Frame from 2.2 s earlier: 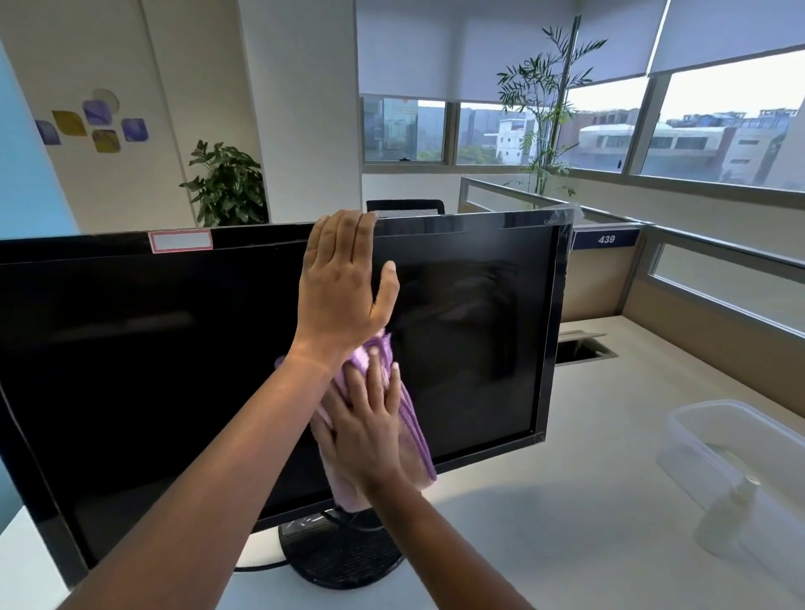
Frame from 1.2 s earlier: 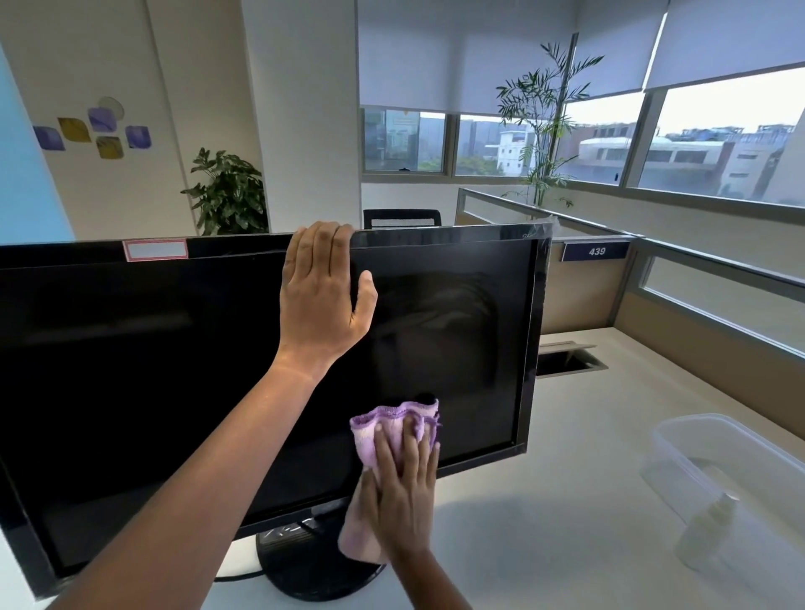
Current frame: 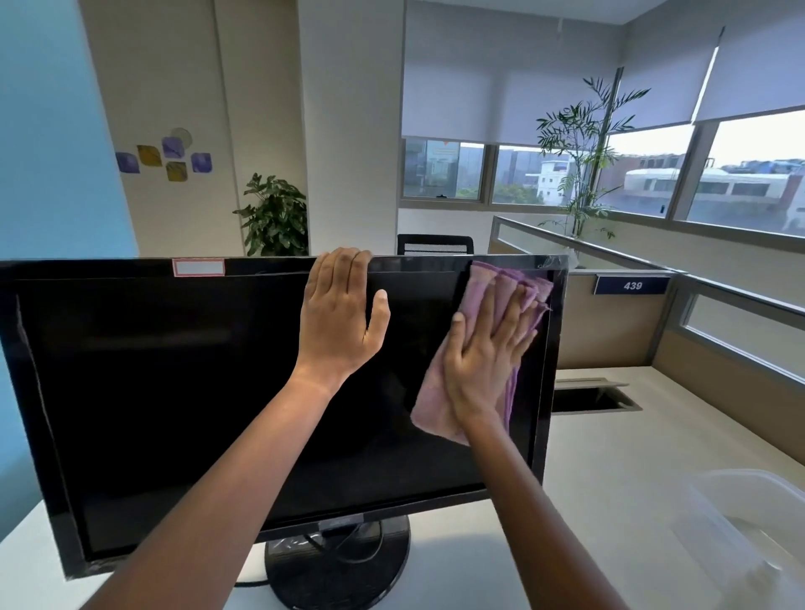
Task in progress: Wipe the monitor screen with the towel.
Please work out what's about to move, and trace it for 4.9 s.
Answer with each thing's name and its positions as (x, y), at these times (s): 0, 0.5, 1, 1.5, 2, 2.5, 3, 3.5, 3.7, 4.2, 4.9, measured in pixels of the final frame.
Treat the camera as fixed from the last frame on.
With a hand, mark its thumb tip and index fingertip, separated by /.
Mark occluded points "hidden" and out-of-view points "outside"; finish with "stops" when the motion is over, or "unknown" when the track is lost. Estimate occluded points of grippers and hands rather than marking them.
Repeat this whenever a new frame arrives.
pink and purple towel: (481, 352) (446, 352) (496, 353) (340, 362) (194, 377) (200, 376) (144, 388) (225, 480) (221, 408) (185, 506) (318, 555)
left hand: (378, 289)/(361, 263) (379, 286)/(363, 262) (348, 301)/(345, 258) (133, 298)/(124, 259) (19, 276)/(33, 262) outside/(33, 257) (7, 290)/(30, 254) (19, 390)/outside (13, 416)/(8, 365) (12, 479)/(31, 437) (181, 587)/(161, 552)
right hand: (456, 312)/(498, 281) (418, 322)/(424, 279) (472, 316)/(500, 278) (302, 322)/(338, 281) (138, 338)/(168, 290) (160, 339)/(171, 286) (120, 338)/(154, 283) (185, 480)/(151, 441) (184, 378)/(188, 327) (125, 520)/(100, 478) (275, 542)/(265, 514)

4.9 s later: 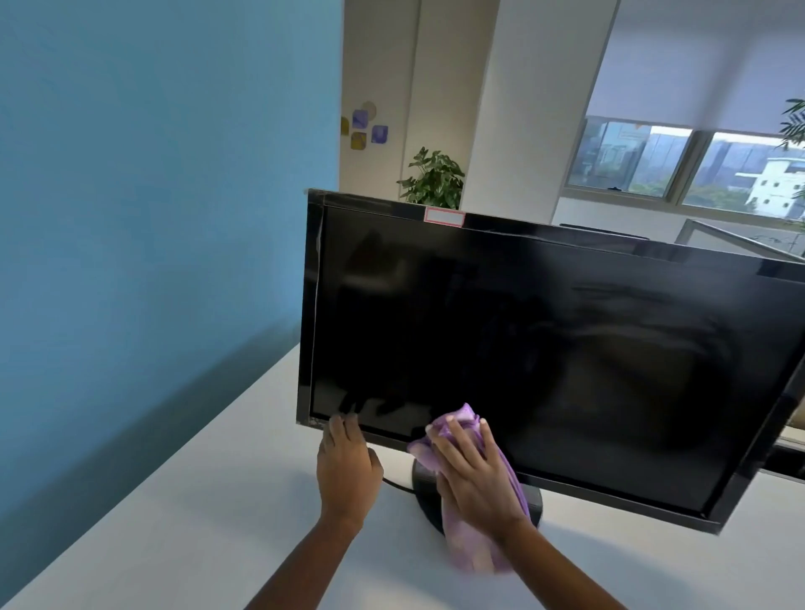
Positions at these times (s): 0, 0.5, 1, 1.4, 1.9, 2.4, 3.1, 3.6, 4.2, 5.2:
pink and purple towel: (470, 488) (565, 531) (654, 370) (676, 338) (608, 321) (503, 327) (687, 415) (519, 446) (609, 468) (463, 460)
left hand: (365, 465)/(353, 434) (403, 509)/(401, 463) (475, 340)/(480, 294) (495, 254)/(487, 197) (472, 216)/(456, 215) (467, 224)/(457, 213) (469, 238)/(459, 209) (495, 265)/(476, 211) (473, 335)/(469, 285) (428, 471)/(451, 440)
right hand: (439, 462)/(429, 438) (553, 486)/(545, 464) (668, 307)/(683, 293) (683, 279)/(713, 288) (568, 303)/(617, 274) (467, 337)/(478, 288) (654, 393)/(713, 403) (496, 421)/(541, 438) (593, 437)/(642, 467) (486, 443)/(521, 446)

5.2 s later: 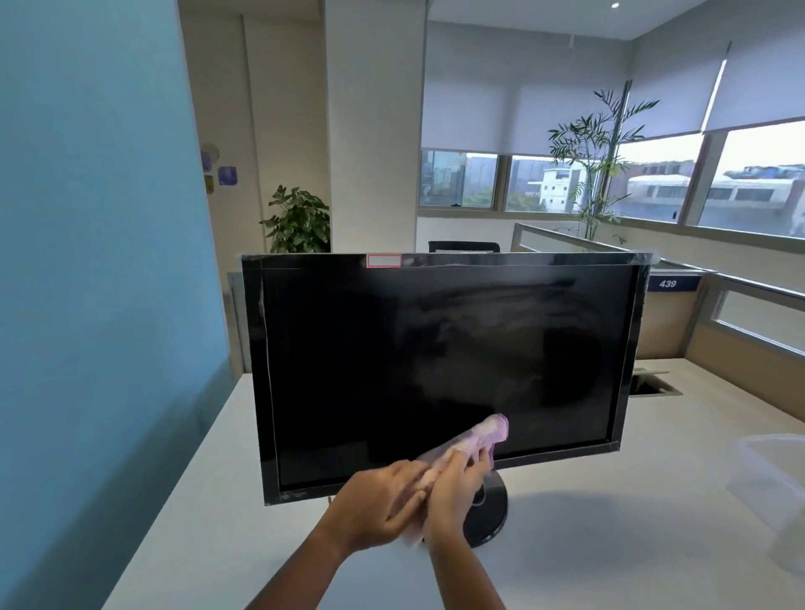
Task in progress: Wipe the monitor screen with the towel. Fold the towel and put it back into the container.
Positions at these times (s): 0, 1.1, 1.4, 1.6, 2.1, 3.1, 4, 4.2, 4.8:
pink and purple towel: (450, 468) (505, 499) (530, 501) (546, 468) (569, 593) (579, 523) (528, 503) (544, 434) (475, 360)
left hand: (431, 488)/(436, 455) (465, 455)/(483, 440) (462, 428)/(452, 434) (491, 438)/(483, 439) (515, 574)/(507, 586) (602, 563)/(562, 478) (553, 439)/(524, 421) (530, 382)/(521, 362) (476, 313)/(479, 303)
right hand: (463, 446)/(486, 438) (528, 448)/(514, 456) (569, 429)/(558, 428) (597, 452)/(592, 439) (612, 544)/(604, 546) (570, 475)/(561, 491) (533, 407)/(510, 425) (532, 380)/(515, 388) (450, 353)/(482, 302)

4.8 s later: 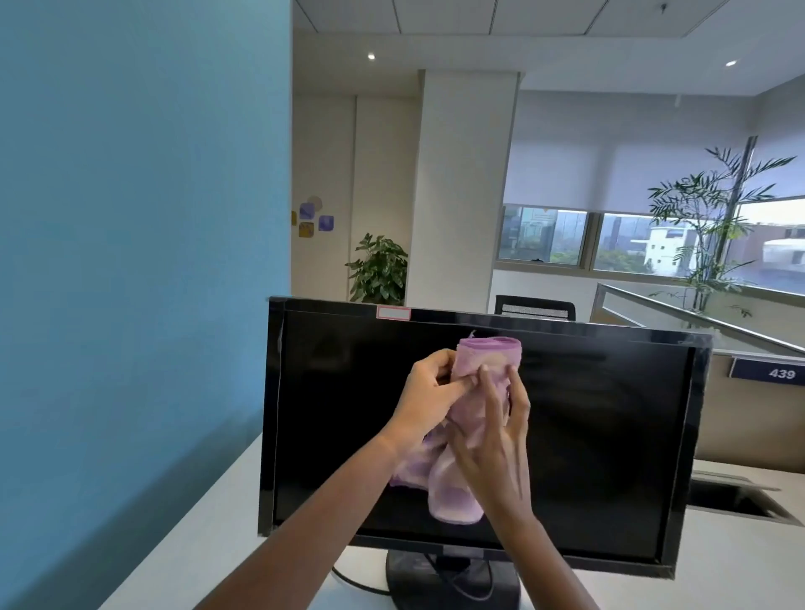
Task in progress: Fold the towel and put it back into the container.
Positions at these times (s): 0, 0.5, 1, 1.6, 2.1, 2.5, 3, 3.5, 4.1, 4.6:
pink and purple towel: (468, 428) (497, 397) (335, 398) (467, 401) (503, 400) (647, 440) (580, 536) (389, 526) (404, 555) (578, 592)
left hand: (476, 376)/(480, 367) (323, 304)/(317, 288) (284, 301)/(301, 299) (300, 309)/(301, 300) (410, 335)/(399, 305) (439, 341)/(423, 310) (394, 366)/(371, 323) (274, 423)/(256, 402) (292, 453)/(265, 433) (400, 511)/(381, 472)
right hand: (447, 415)/(481, 366) (495, 351)/(535, 335) (271, 380)/(281, 340) (453, 358)/(489, 335) (463, 391)/(464, 351) (628, 406)/(654, 381) (570, 501)/(608, 487) (354, 505)/(371, 462) (387, 579)/(354, 535) outside/(528, 541)

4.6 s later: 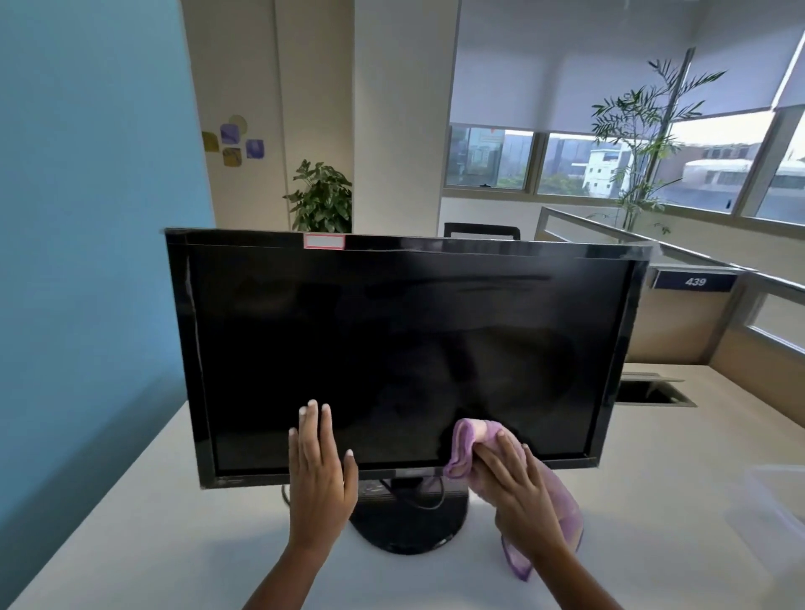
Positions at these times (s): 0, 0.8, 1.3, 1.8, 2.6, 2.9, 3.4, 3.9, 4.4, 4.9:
pink and purple towel: (516, 491) (677, 522) (658, 522) (612, 567) (634, 575) (639, 578) (657, 577) (633, 531) (602, 514) (599, 507)
left hand: (346, 447)/(324, 411) (637, 486)/(621, 473) (525, 464)/(529, 472) (511, 482)/(500, 484) (549, 559)/(541, 574) (569, 586)/(554, 590) (584, 586)/(599, 596) (535, 499)/(546, 493) (536, 496)/(528, 484) (641, 569)/(631, 498)
right hand: (518, 514)/(473, 454) (642, 489)/(623, 442) (675, 446)/(660, 448) (639, 488)/(639, 467) (694, 590)/(694, 576) outside/(690, 603) outside (672, 532)/(665, 530) (636, 502)/(638, 500) (641, 507)/(647, 520)

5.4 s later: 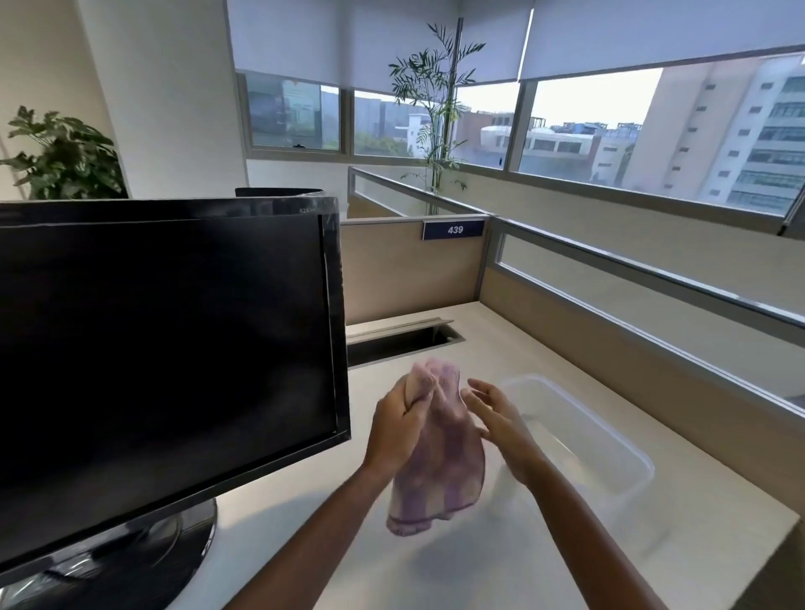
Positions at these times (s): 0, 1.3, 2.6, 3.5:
pink and purple towel: (438, 449) (573, 455) (559, 458) (559, 458)
small white spray bottle: (505, 484) (505, 484) (505, 484) (529, 399)
left hand: (429, 383)/(436, 381) (531, 408)/(540, 404) (508, 382)/(505, 368) (535, 435)/(516, 415)
right hand: (460, 390)/(462, 381) (571, 436)/(553, 409) (531, 449)/(516, 423) (549, 366)/(543, 363)

